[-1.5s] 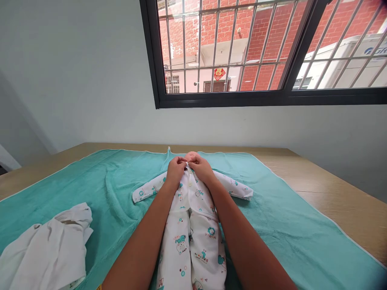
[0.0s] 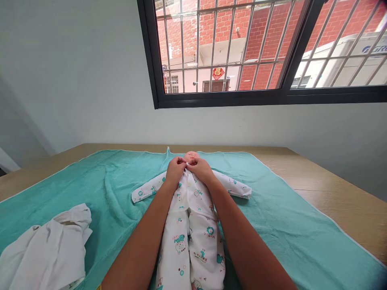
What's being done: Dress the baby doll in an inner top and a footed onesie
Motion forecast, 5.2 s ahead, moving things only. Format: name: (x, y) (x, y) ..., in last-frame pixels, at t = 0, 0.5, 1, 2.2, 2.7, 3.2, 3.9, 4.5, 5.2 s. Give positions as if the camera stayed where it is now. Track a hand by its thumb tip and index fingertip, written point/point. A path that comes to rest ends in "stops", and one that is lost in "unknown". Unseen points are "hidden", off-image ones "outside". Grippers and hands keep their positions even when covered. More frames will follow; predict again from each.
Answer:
left hand: (186, 165)/(186, 163) (186, 166)/(184, 162) (190, 165)/(188, 165) (187, 164)/(185, 163) (190, 166)/(192, 170) (188, 166)/(193, 165) (189, 164)/(191, 167) (187, 161)/(187, 162) (191, 162)/(189, 161)
right hand: (187, 166)/(189, 168) (186, 167)/(190, 168) (191, 167)/(188, 168) (187, 165)/(187, 166) (191, 159)/(194, 170) unknown

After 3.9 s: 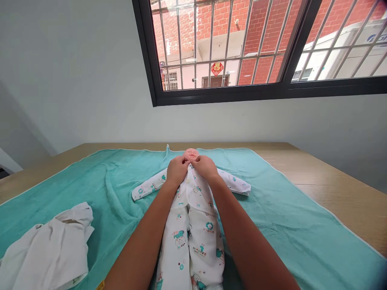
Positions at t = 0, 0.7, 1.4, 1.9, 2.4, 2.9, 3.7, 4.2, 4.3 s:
left hand: (188, 161)/(191, 164) (186, 158)/(187, 159) (190, 159)/(188, 159) (189, 159)/(187, 158) (188, 159)/(187, 158) (189, 158)/(190, 159) (186, 161)/(184, 161) stops
right hand: (193, 162)/(196, 168) (190, 163)/(195, 165) (189, 159)/(191, 160) (188, 159)/(190, 161) (189, 159)/(189, 160) (188, 162)/(188, 161) (185, 162)/(185, 161) stops

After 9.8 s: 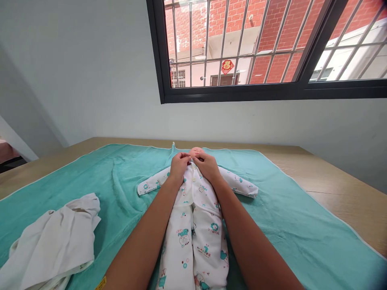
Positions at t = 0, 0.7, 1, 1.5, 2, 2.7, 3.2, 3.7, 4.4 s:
white printed baby pants: (193, 244) (193, 244) (193, 244) (193, 244) (193, 244) (193, 244) (194, 245) (194, 258) (201, 242)
left hand: (192, 158)/(191, 157) (192, 158)/(191, 157) (192, 158)/(191, 156) (192, 158)/(191, 157) (192, 158)/(191, 157) (179, 205)/(181, 201) (191, 220)/(170, 196) (184, 207)/(179, 204) (169, 230)/(166, 236)
right hand: (195, 158)/(192, 162) (195, 158)/(193, 162) (195, 158)/(194, 161) (196, 158)/(194, 161) (198, 155)/(197, 161) (210, 219)/(207, 194) (215, 210)/(221, 217) (211, 259)/(212, 242) outside

